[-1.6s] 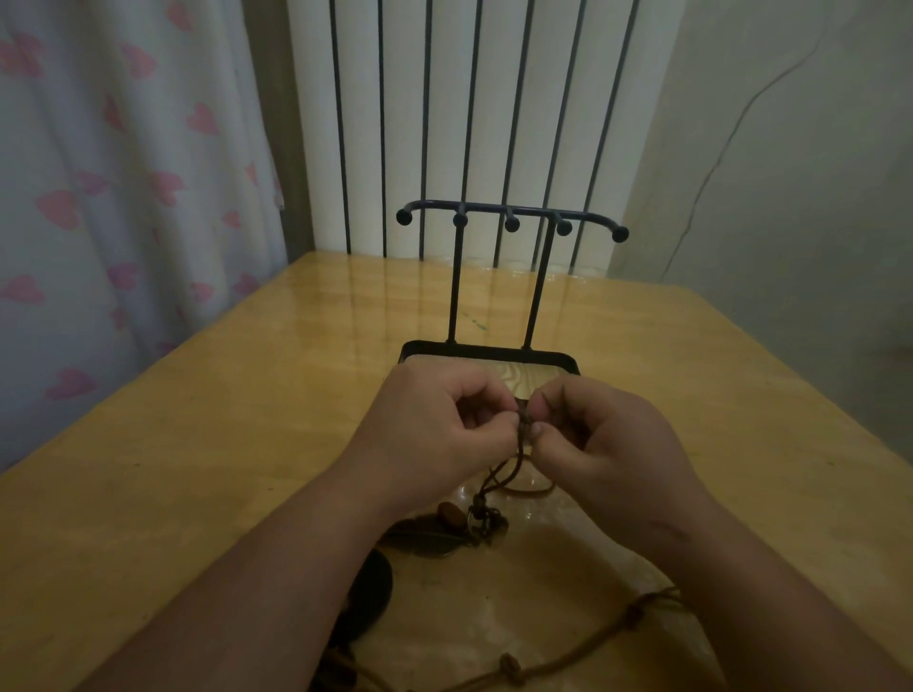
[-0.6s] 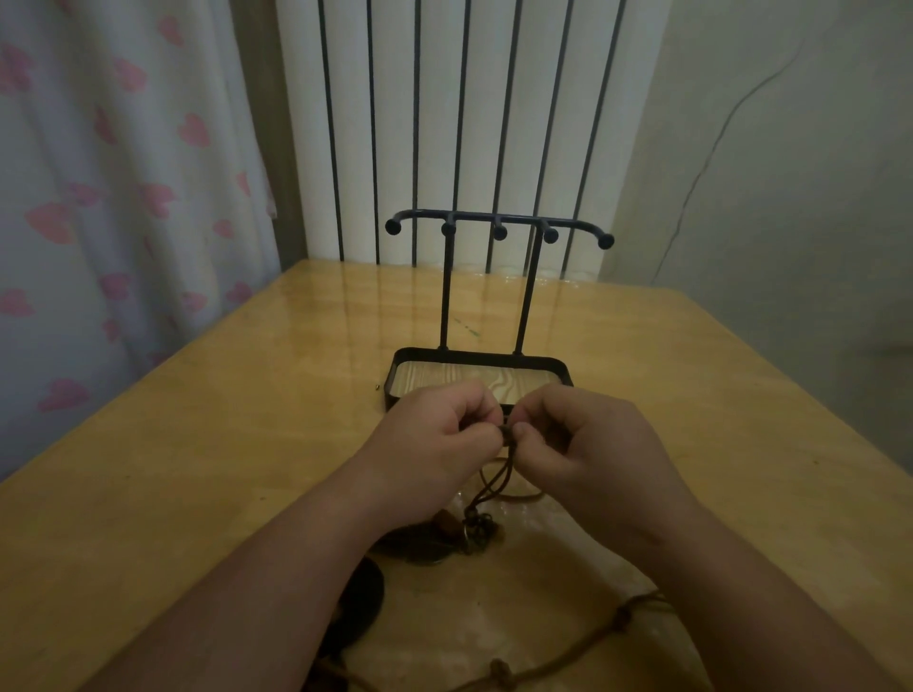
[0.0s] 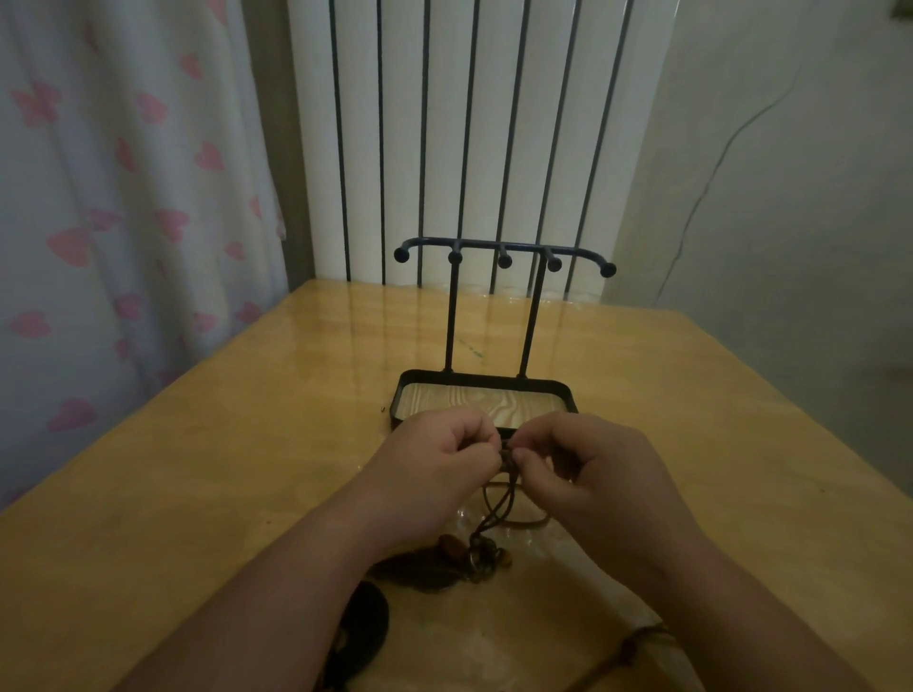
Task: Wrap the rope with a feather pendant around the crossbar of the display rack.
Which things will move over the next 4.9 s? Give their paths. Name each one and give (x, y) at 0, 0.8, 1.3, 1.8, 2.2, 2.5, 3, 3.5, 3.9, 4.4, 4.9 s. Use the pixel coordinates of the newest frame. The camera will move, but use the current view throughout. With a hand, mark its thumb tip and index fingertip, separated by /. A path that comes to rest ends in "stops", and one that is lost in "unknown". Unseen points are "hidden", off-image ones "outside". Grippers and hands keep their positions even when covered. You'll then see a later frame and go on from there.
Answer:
brown cord necklace with feather pendant: (481, 537) (483, 528) (482, 529) (484, 527) (485, 516) (486, 522) (487, 517) (487, 518) (484, 511) stops
left hand: (497, 445)/(505, 465) (494, 440)/(504, 460) (498, 440)/(503, 461) (513, 437)/(523, 458) (495, 423)/(507, 448) (500, 422)/(508, 446) (493, 430)/(502, 453) (496, 427)/(504, 453) (484, 421)/(493, 446) (480, 417)/(485, 445) (472, 416)/(483, 438)
right hand: (511, 453)/(504, 456) (519, 445)/(508, 456) (515, 444)/(501, 445) (527, 430)/(513, 445) (527, 437)/(512, 457) (510, 434)/(513, 438) (550, 429)/(550, 399) (552, 410)/(527, 429) (578, 385)/(547, 417) (545, 409)/(530, 421) (555, 424)/(547, 381)

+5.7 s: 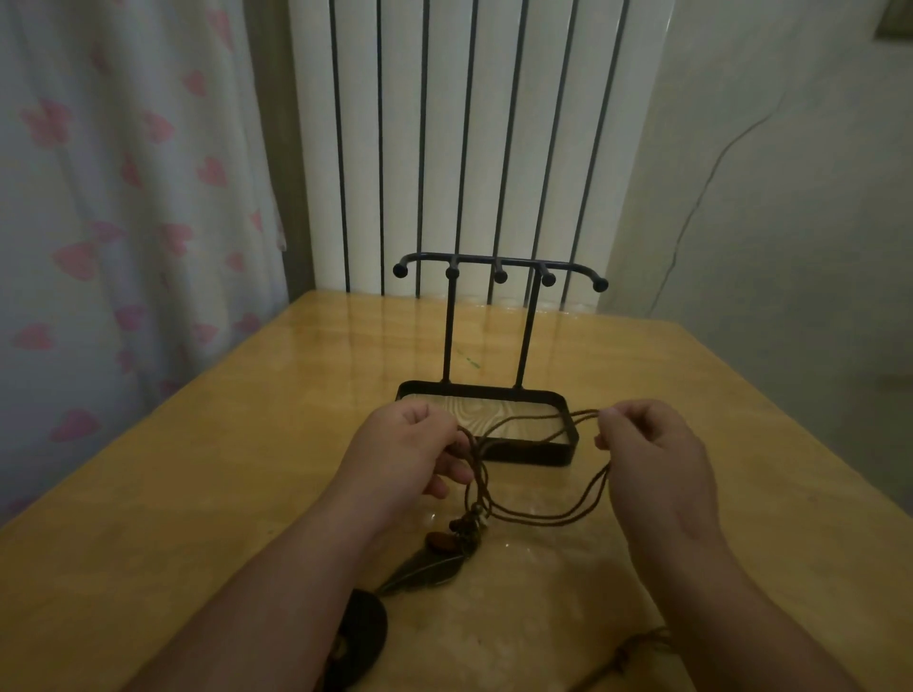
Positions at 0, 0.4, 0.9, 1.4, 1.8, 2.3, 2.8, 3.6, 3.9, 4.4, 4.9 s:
brown cord necklace with feather pendant: (481, 511) (475, 516) (480, 508) (476, 505) (475, 506) (504, 522) (510, 516) (522, 535) (525, 535) (521, 534) (504, 536)
left hand: (447, 422)/(467, 438) (459, 428)/(474, 444) (464, 430)/(475, 447) (465, 423)/(482, 433) (484, 428)/(497, 431) (483, 422)/(492, 424) (468, 445)/(490, 410) (476, 445)/(492, 396) (479, 449)/(495, 425) (492, 443)/(505, 441) (493, 443)/(500, 434)
right hand: (612, 402)/(598, 414) (501, 461)/(488, 394) (580, 403)/(557, 402) (620, 392)/(599, 384) (505, 450)/(499, 423) (516, 452)/(503, 472) (505, 514)/(493, 546) (507, 453)/(497, 466) (511, 447)/(494, 470) (514, 449)/(503, 455) (507, 456)/(498, 470)

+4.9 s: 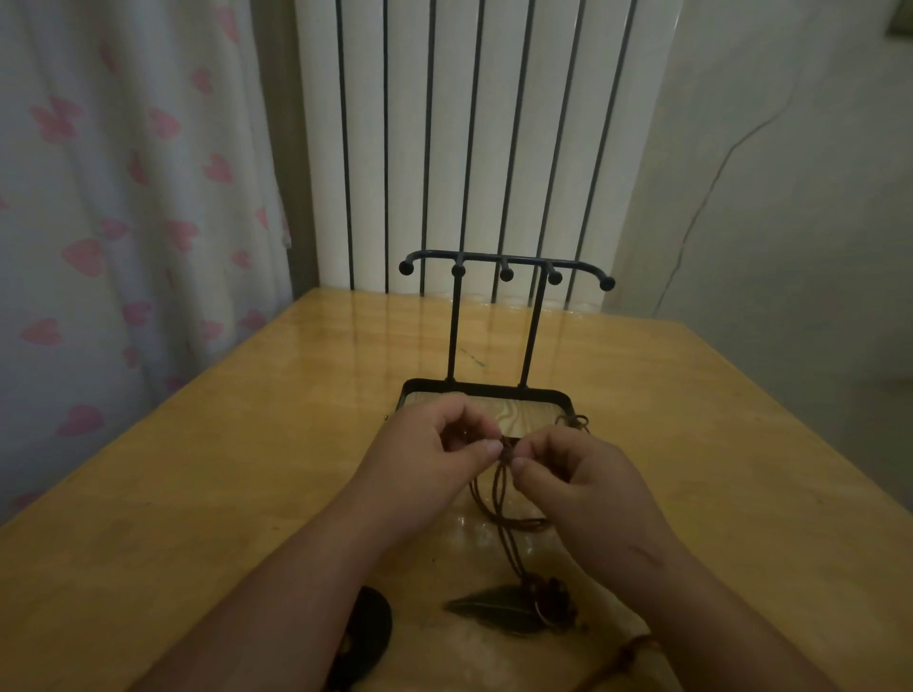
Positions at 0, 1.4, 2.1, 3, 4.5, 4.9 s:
brown cord necklace with feather pendant: (509, 535) (531, 532) stops
left hand: (499, 441)/(505, 433) (497, 441)/(506, 445) (502, 441)/(506, 458) (504, 445)/(511, 461) (508, 452)/(512, 471) (508, 452)/(515, 474)
right hand: (513, 455)/(504, 468) (512, 446)/(500, 451) (502, 458)/(493, 439) (517, 446)/(507, 447) (531, 441)/(512, 412) (559, 480)/(544, 438)

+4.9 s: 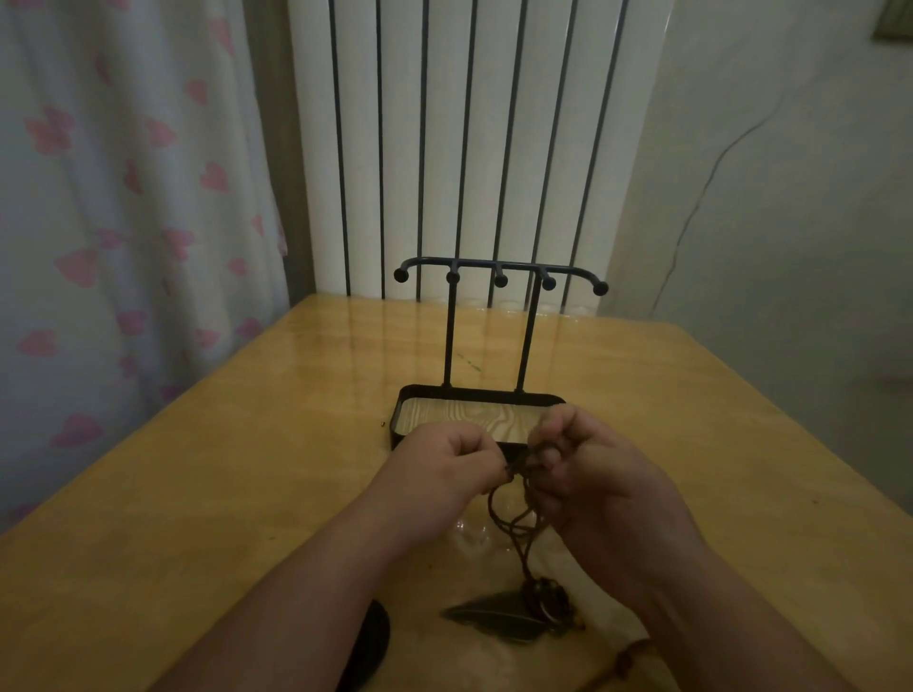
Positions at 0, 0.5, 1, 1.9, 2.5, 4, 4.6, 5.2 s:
left hand: (504, 458)/(510, 479) (506, 463)/(513, 484) (501, 459)/(506, 480) (480, 435)/(484, 465) (489, 436)/(498, 441) (481, 451)/(490, 429) (480, 440)/(498, 438) (476, 437)/(494, 437)
right hand: (555, 485)/(539, 443) (542, 449)/(520, 424) (512, 426)/(509, 469) (535, 424)/(520, 456) (515, 439)/(505, 451) (493, 464)/(496, 467) (514, 459)/(515, 433) (558, 405)/(526, 415)

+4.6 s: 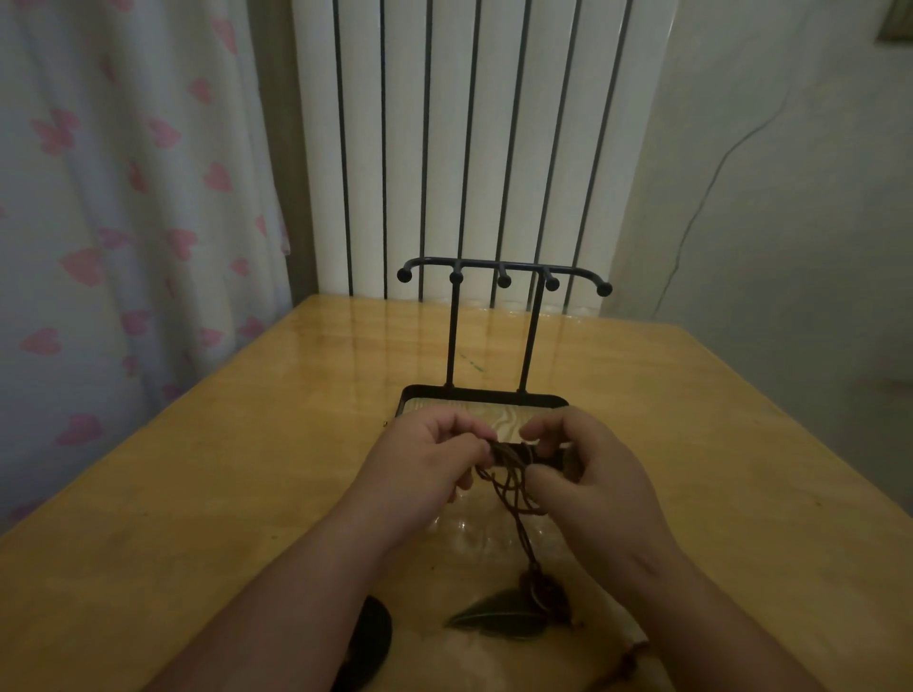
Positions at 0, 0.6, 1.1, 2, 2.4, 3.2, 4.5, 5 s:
brown cord necklace with feather pendant: (519, 531) (517, 531) (520, 529) (516, 533) (516, 533) (519, 533) (528, 492) (522, 509)
left hand: (483, 440)/(501, 439) (479, 438)/(497, 438) (473, 433)/(489, 434) (486, 437)/(500, 453) (495, 439)/(512, 456) (509, 451)/(516, 457) (428, 398)/(442, 410) (484, 445)/(508, 413)
right hand: (518, 460)/(518, 434) (562, 406)/(530, 416) (541, 432)/(521, 438) (519, 436)/(513, 450) (516, 445)/(508, 454) (535, 431)/(517, 441) (543, 483)/(528, 487) (537, 461)/(518, 485)

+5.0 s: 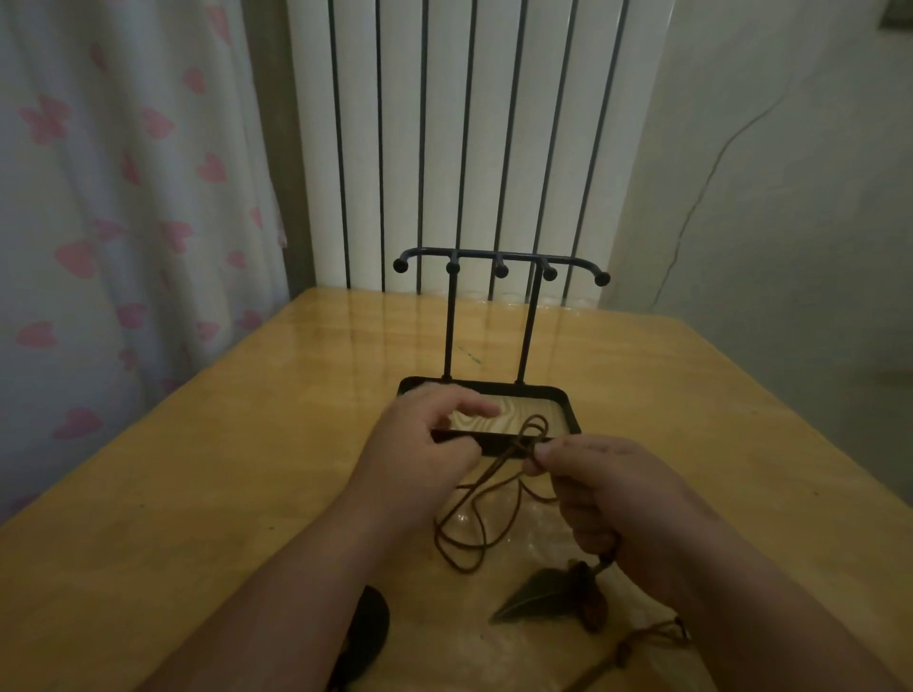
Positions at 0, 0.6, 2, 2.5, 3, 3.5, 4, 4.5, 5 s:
brown cord necklace with feather pendant: (519, 499) (522, 506) (528, 515) (544, 511) (537, 520) (524, 522) stops
left hand: (481, 436)/(505, 404) (501, 437)/(511, 444) (505, 443)/(516, 461) (501, 453)/(511, 460) (495, 442)/(506, 450) (487, 411)/(488, 429) (485, 429)/(498, 439) (479, 422)/(481, 402) (465, 416)/(467, 397)
right hand: (534, 452)/(515, 476) (542, 430)/(523, 405) (526, 436)/(507, 450) (564, 412)/(536, 435) (531, 432)/(515, 458) (542, 412)/(519, 424) (546, 416)/(525, 422) (516, 437)/(516, 459) (578, 403)/(583, 451)

